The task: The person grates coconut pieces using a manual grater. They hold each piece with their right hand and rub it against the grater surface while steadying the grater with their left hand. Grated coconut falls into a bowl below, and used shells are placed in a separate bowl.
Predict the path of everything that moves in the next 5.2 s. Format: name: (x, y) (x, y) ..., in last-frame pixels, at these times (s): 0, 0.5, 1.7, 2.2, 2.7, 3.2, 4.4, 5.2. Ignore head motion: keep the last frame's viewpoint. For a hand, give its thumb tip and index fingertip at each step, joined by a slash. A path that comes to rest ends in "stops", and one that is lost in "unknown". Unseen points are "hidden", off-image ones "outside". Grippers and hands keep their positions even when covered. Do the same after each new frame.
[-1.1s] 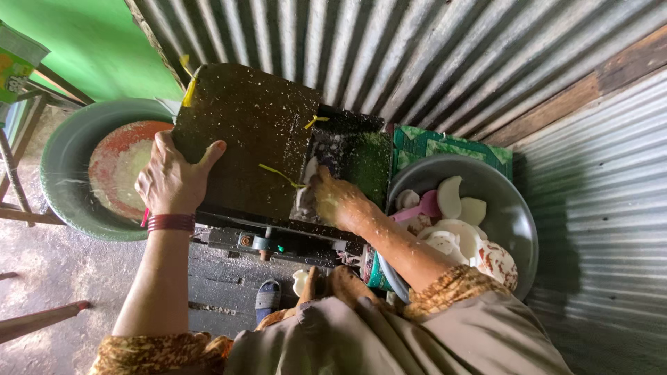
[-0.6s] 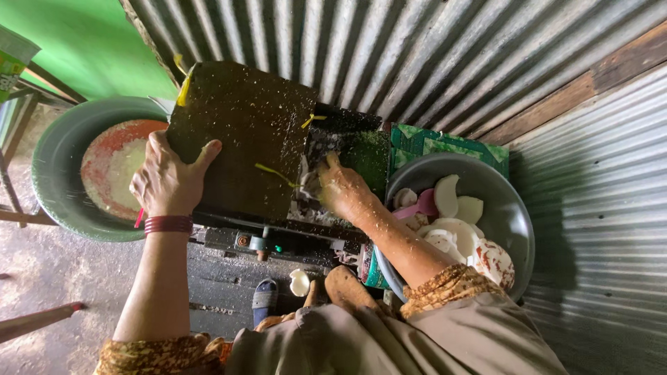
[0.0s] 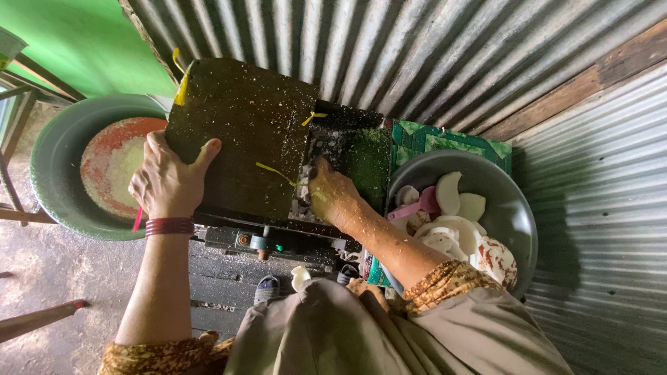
left hand: (220, 143)/(165, 139) (218, 146)/(164, 142) (220, 146)/(165, 144) (220, 145)/(166, 143) (217, 145)/(162, 143) (220, 146)/(164, 142) (189, 133)/(170, 111) (199, 135)/(179, 111)
right hand: (324, 196)/(324, 187) (324, 193)/(323, 185) (325, 197)/(326, 193) (322, 197)/(320, 193) (326, 197)/(325, 193) (317, 201)/(320, 198) (428, 174)/(426, 164) (429, 187)/(432, 174)

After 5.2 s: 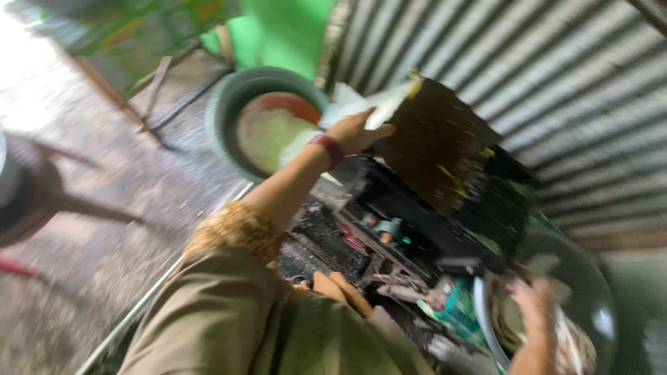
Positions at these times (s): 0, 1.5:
left hand: (388, 132)/(371, 110) (410, 161)/(425, 134)
right hand: (509, 275)/(515, 267) (508, 349)/(507, 347)

